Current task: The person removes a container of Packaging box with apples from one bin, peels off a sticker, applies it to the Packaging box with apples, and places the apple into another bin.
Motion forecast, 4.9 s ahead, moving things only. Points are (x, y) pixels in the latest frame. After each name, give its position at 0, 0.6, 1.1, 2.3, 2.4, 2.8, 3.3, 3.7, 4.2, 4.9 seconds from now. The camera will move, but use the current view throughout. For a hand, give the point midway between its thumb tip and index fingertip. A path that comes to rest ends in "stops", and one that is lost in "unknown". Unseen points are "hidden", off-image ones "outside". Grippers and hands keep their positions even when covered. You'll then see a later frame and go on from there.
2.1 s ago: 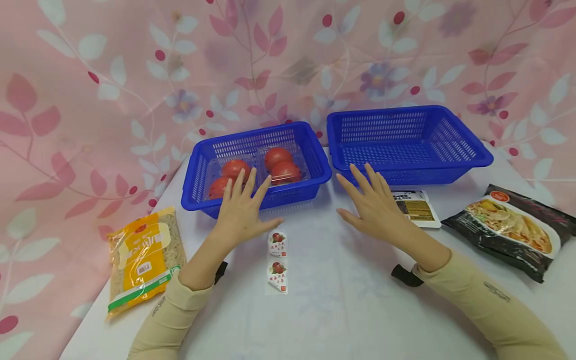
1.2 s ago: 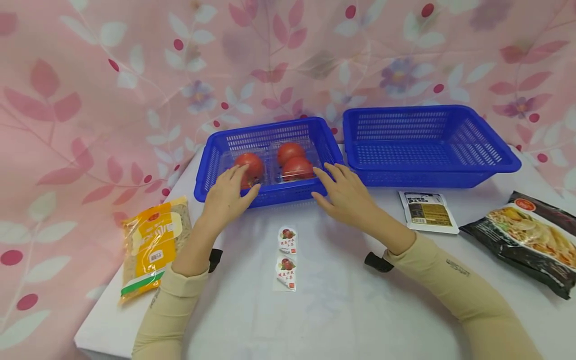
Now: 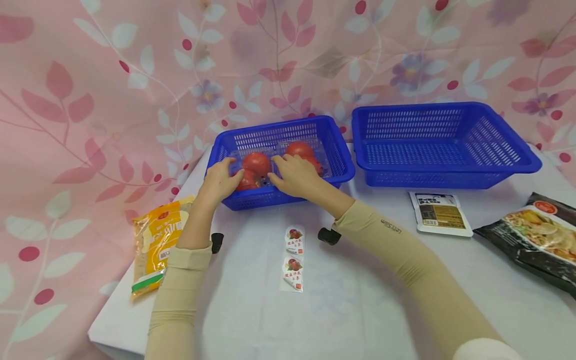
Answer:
clear plastic box with two red apples: (252, 170) (252, 170) (252, 170) (253, 168) (252, 168) (252, 167) (250, 162) (253, 158) (259, 151) (278, 158)
left hand: (236, 164) (238, 164) (238, 166) (246, 163) (246, 163) (244, 162) (241, 157) (241, 152) (245, 146) (262, 155)
right hand: (269, 167) (260, 163) (260, 171) (258, 162) (257, 161) (257, 161) (261, 149) (264, 145) (270, 136) (293, 142)

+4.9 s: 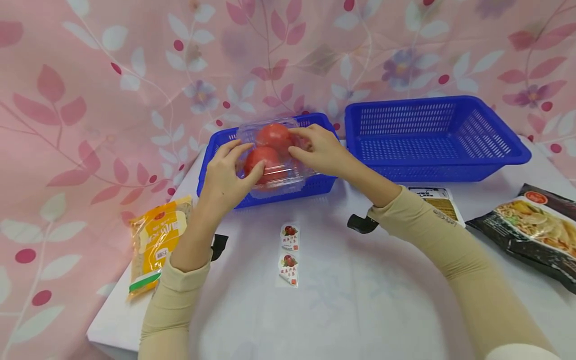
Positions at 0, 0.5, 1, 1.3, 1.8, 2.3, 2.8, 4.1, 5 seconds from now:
clear plastic box with two red apples: (271, 157) (294, 171) (320, 194) (332, 205) (343, 218) (348, 228) (349, 235) stops
left hand: (256, 154) (281, 175) (306, 204) (317, 216) (328, 232) (335, 243) (336, 248) (335, 246) (310, 236)
right hand: (287, 141) (315, 161) (344, 188) (357, 199) (367, 215) (370, 225) (370, 232) (371, 236) (365, 238)

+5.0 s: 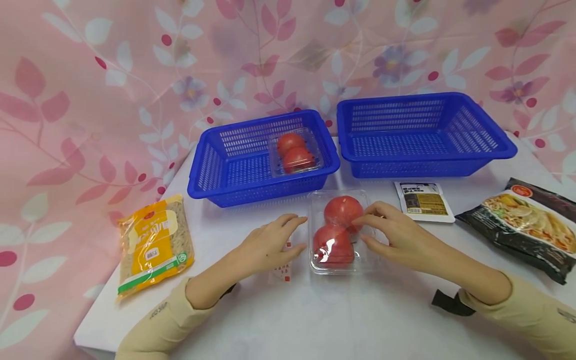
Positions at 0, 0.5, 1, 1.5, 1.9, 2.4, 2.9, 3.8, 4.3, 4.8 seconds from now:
white fruit label sticker: (283, 231) (283, 231) (283, 231) (283, 234) (288, 225) (290, 218) (303, 224) (326, 238) stops
sticker backing strip with a label: (282, 272) (282, 272) (282, 272) (280, 254) (289, 246) (290, 236) hidden (333, 228) (328, 232) (326, 231)
left hand: (304, 233) (282, 232) (286, 239) (287, 236) (288, 222) (290, 217) (302, 229) (322, 238) stops
right hand: (358, 233) (338, 238) (333, 239) (330, 242) (330, 242) (331, 240) (325, 233) stops

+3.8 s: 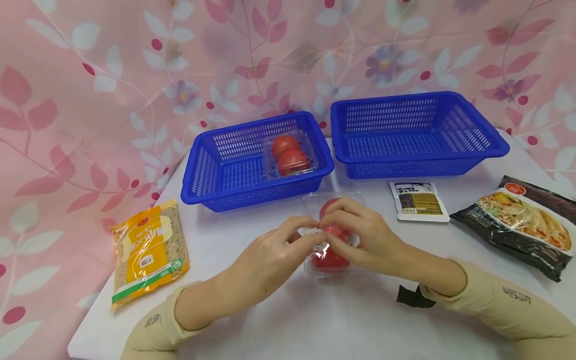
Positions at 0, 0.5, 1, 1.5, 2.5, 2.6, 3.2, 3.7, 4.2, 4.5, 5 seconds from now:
white fruit label sticker: (319, 244) (318, 245) (316, 243) (314, 242) (328, 216) (332, 214) (338, 213) (339, 217) (339, 220) stops
sticker backing strip with a label: (311, 248) (308, 251) (307, 247) (299, 249) (278, 250) (276, 254) (268, 260) (268, 275) stops
left hand: (317, 242) (317, 242) (319, 239) (315, 241) (292, 238) (290, 238) (279, 243) (282, 239) (315, 232) (327, 233) (331, 234)
right hand: (322, 235) (323, 238) (323, 235) (326, 230) (338, 211) (341, 207) (347, 204) (345, 207) (345, 211) stops

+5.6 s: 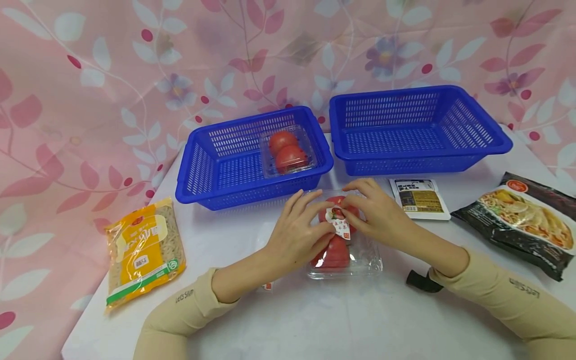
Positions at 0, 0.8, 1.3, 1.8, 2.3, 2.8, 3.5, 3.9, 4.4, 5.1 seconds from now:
clear plastic box with two red apples: (338, 235) (338, 235) (338, 235) (338, 235) (338, 235) (338, 235) (335, 236) (336, 236) (340, 226) (356, 207)
white fruit label sticker: (338, 222) (338, 221) (337, 221) (337, 221) (337, 221) (337, 221) (334, 223) (336, 223) (342, 214) (361, 195)
left hand: (331, 234) (327, 241) (324, 244) (305, 226) (302, 230) (305, 231) (311, 235) (321, 244) (326, 237) (345, 221)
right hand: (342, 212) (341, 209) (341, 211) (352, 212) (358, 215) (350, 225) (345, 232) (347, 231) (354, 223) (372, 205)

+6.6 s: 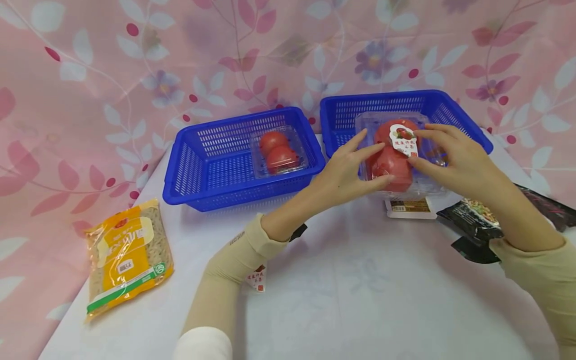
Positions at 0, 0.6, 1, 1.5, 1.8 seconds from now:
clear plastic box with two red apples: (395, 155) (404, 136) (406, 132) (409, 123) (409, 122)
white fruit label sticker: (403, 139) (411, 117) (414, 110) (414, 100) (414, 100)
left hand: (388, 161) (401, 134) (407, 125) (412, 115) (413, 112)
right hand: (413, 147) (421, 124) (425, 116) (425, 108) (425, 105)

